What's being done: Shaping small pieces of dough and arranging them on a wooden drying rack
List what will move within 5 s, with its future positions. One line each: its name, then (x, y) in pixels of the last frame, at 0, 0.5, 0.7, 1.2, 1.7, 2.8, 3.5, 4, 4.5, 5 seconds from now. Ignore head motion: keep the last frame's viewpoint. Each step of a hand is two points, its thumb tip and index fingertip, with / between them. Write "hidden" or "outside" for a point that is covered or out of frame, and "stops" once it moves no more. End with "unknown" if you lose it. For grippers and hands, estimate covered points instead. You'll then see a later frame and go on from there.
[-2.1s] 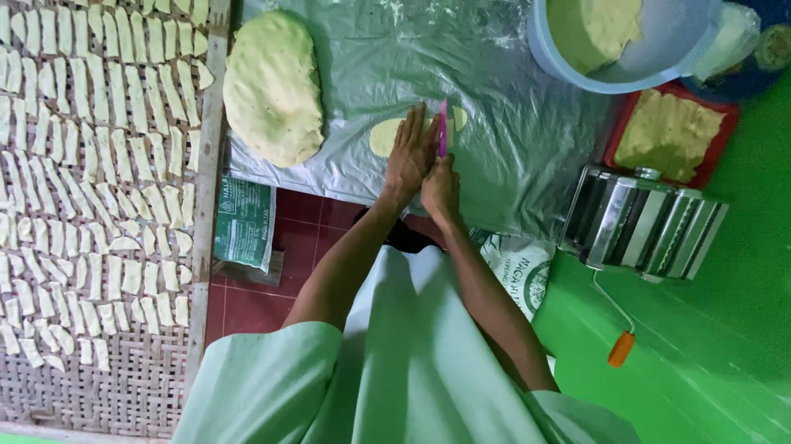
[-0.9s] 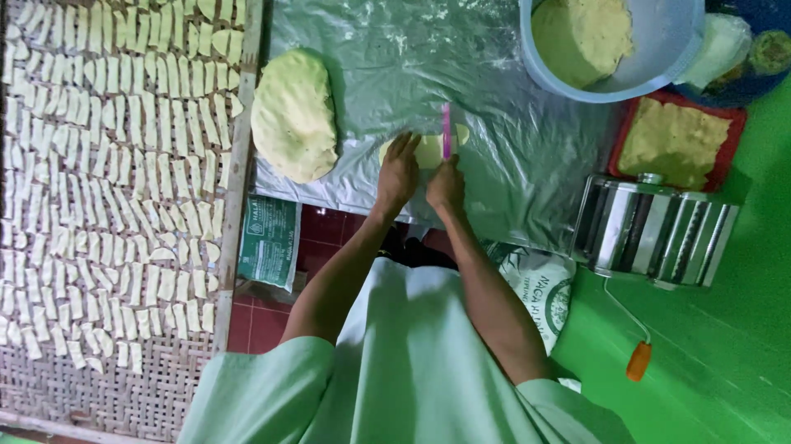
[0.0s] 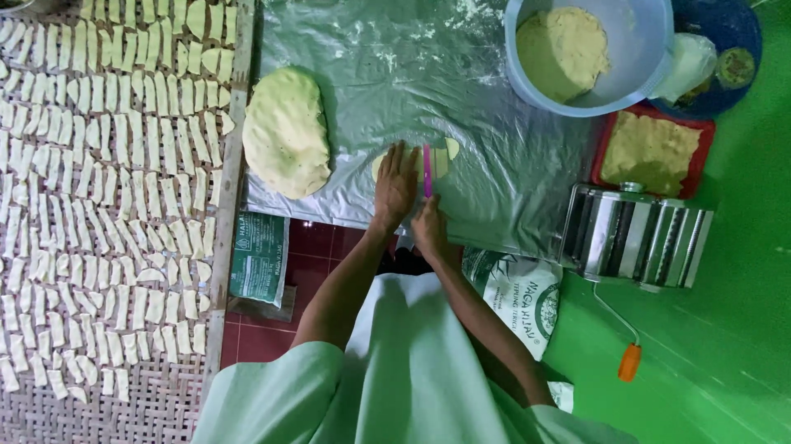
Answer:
purple plastic knife: (428, 180) (421, 176) (422, 161) (426, 160) (427, 196) (407, 177) (401, 164) (406, 177) (406, 216) (395, 190)
left hand: (415, 173)/(417, 148) (419, 173)/(421, 145) (417, 173)/(418, 146) (397, 169)/(399, 144) (403, 169)/(402, 144) (404, 168)/(401, 143) (396, 172)/(395, 147) (388, 190)/(381, 160) (383, 185)/(380, 157) (382, 184)/(382, 161)
right hand: (422, 212)/(428, 198) (418, 201)/(422, 190) (419, 187)/(421, 187) (421, 195)/(430, 182) (424, 224)/(432, 212) (407, 201)/(407, 199) (399, 194)/(405, 186) (402, 203)/(404, 197) (401, 238)/(403, 237) (393, 208)/(395, 214)

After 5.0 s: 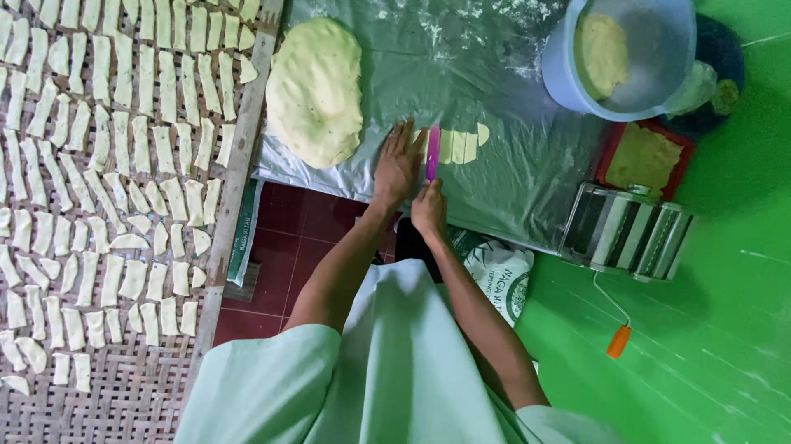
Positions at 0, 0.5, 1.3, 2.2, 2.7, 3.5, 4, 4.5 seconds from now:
purple plastic knife: (431, 163) (429, 155) (436, 146) (422, 165) (420, 148) (417, 155) (418, 175) (424, 146)
left hand: (421, 154)/(425, 129) (422, 156)/(427, 128) (411, 156)/(418, 129) (407, 151)/(413, 127) (413, 150)/(419, 128) (414, 150)/(418, 128) (405, 146)/(413, 126) (411, 147)/(419, 120)
right hand: (427, 181)/(427, 187) (423, 175)/(422, 180) (425, 176)/(426, 170) (416, 187)/(416, 191) (413, 174)/(413, 174) (407, 184)/(409, 178) (406, 203)/(409, 195) (415, 171)/(415, 172)

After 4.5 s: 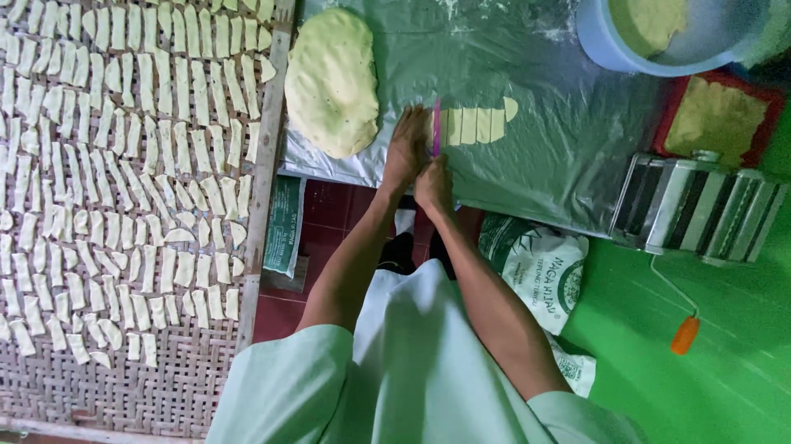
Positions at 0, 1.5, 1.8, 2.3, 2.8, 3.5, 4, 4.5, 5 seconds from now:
purple plastic knife: (436, 137) (538, 182) (532, 178) (505, 200) stops
half-moon dough piece: (432, 131) (432, 131) (432, 131) (432, 131) (432, 131) (432, 143) (415, 180) (413, 166) (409, 161)
left hand: (422, 139)/(429, 111) (425, 152)/(418, 131) (430, 147)/(423, 140) (420, 160)/(408, 146) (421, 171)/(412, 161) (423, 172)/(413, 160) (410, 150)/(420, 154) (407, 149)/(423, 156) (383, 145)/(414, 147)
right hand: (430, 164)/(431, 165) (531, 202)/(539, 191) (526, 190)/(541, 197) (467, 134)/(466, 129) (438, 132)/(437, 123) (441, 134)/(432, 125) (427, 167)/(419, 156) (458, 122)/(454, 117) (453, 124)/(454, 123)

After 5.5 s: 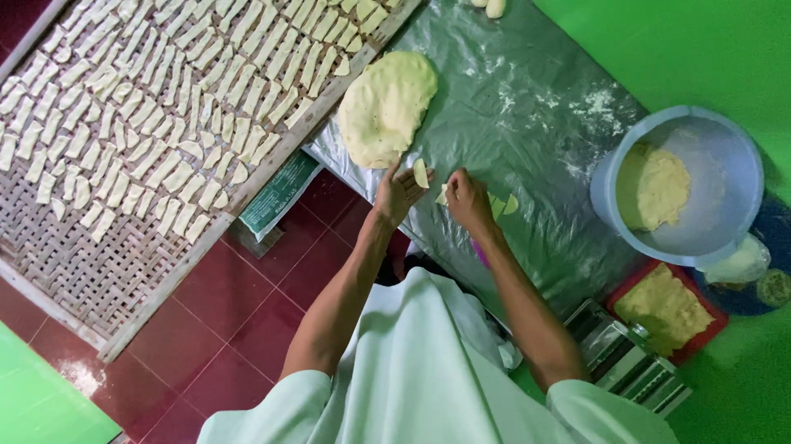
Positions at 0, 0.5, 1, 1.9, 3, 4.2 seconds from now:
half-moon dough piece: (420, 174) (423, 175) (426, 177) (423, 175) (417, 178) (325, 207)
short dough strip: (444, 195) (424, 198) (400, 193) (398, 190) (391, 196) (307, 230)
short dough strip: (466, 186) (466, 186) (466, 186) (459, 194) (372, 201) (304, 236)
short dough strip: (473, 192) (473, 192) (473, 192) (473, 192) (473, 192) (383, 198)
left hand: (396, 156)/(422, 167) (406, 155)/(441, 177) (373, 154)/(428, 169) (389, 151)/(426, 169) (367, 158)/(417, 169) (289, 194)/(340, 191)
right hand: (450, 187)/(452, 187) (427, 184)/(423, 180) (473, 168)/(471, 165) (456, 200)/(454, 193) (475, 181)/(476, 176) (386, 196)/(380, 181)

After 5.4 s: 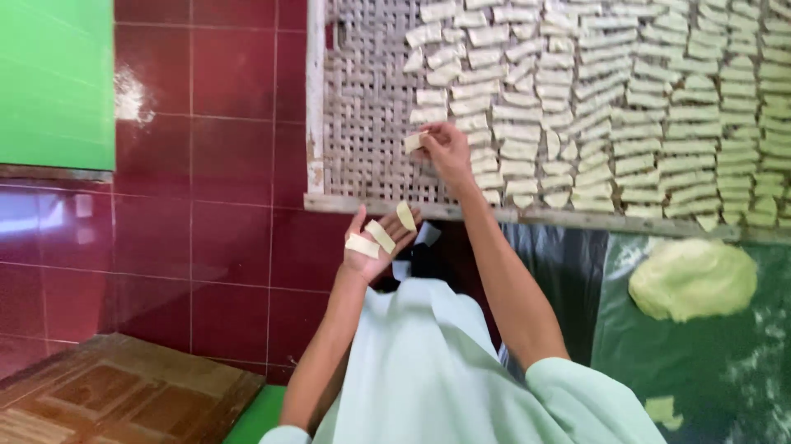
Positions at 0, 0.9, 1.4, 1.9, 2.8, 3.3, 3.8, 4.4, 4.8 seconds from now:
half-moon dough piece: (405, 216) (354, 75) (246, 83) (317, 157) (391, 127) (396, 135) (424, 174) stops
short dough strip: (381, 237) (364, 175) (340, 162) (359, 180) (356, 195) (356, 199) (372, 208) (406, 222) (408, 230)
short dough strip: (362, 245) (346, 190) (325, 168) (344, 182) (341, 199) (340, 203) (354, 209) (391, 217) (391, 223)
short dough strip: (415, 142) (372, 57) (379, 165) stops
left hand: (360, 202)/(404, 202) (350, 146)/(399, 154) (343, 130)/(383, 154) (366, 146)/(402, 174) (355, 160)/(398, 180) (355, 165)/(397, 184) (373, 175)/(414, 195) (418, 184)/(439, 221) (421, 191)/(439, 220)
right hand: (424, 133)/(423, 123) (416, 118)/(422, 112) (383, 135)/(383, 138) (408, 168)/(409, 161) (426, 147)/(431, 135) (426, 150)/(437, 139) (439, 165)/(450, 160) (428, 218)/(430, 206) (414, 220)/(418, 209)

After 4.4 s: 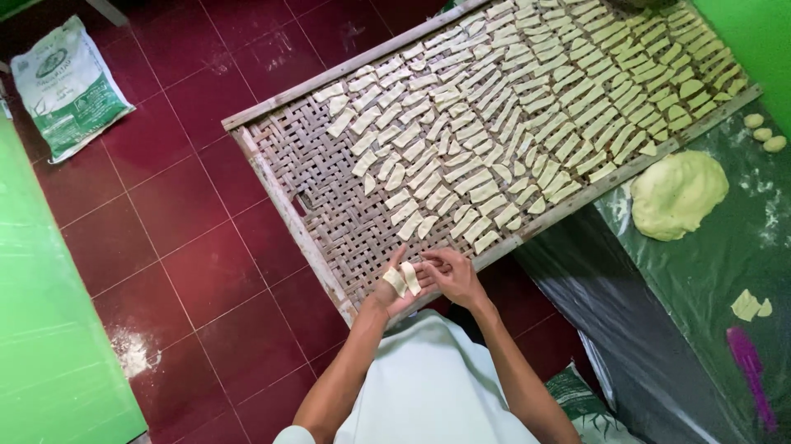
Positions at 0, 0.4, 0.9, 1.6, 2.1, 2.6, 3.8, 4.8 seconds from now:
short dough strip: (410, 277) (416, 283) (414, 286) (406, 278) (416, 248) (421, 232) (411, 218) (411, 218)
short dough strip: (395, 281) (398, 285) (397, 291) (384, 285) (395, 274) (382, 265) (394, 279) (421, 251)
left hand: (404, 244)/(436, 266) (409, 248)/(435, 264) (408, 252)/(435, 274) (394, 246)/(425, 257) (407, 257)/(409, 254) (395, 238)/(415, 245) (407, 261)/(416, 274) (411, 257)/(411, 253)
right hand: (426, 268)/(422, 257) (416, 273)/(414, 263) (418, 274)/(412, 261) (415, 268)/(408, 260) (424, 238)/(424, 228) (434, 224)/(429, 218) (401, 276)/(397, 261) (430, 242)/(433, 239)

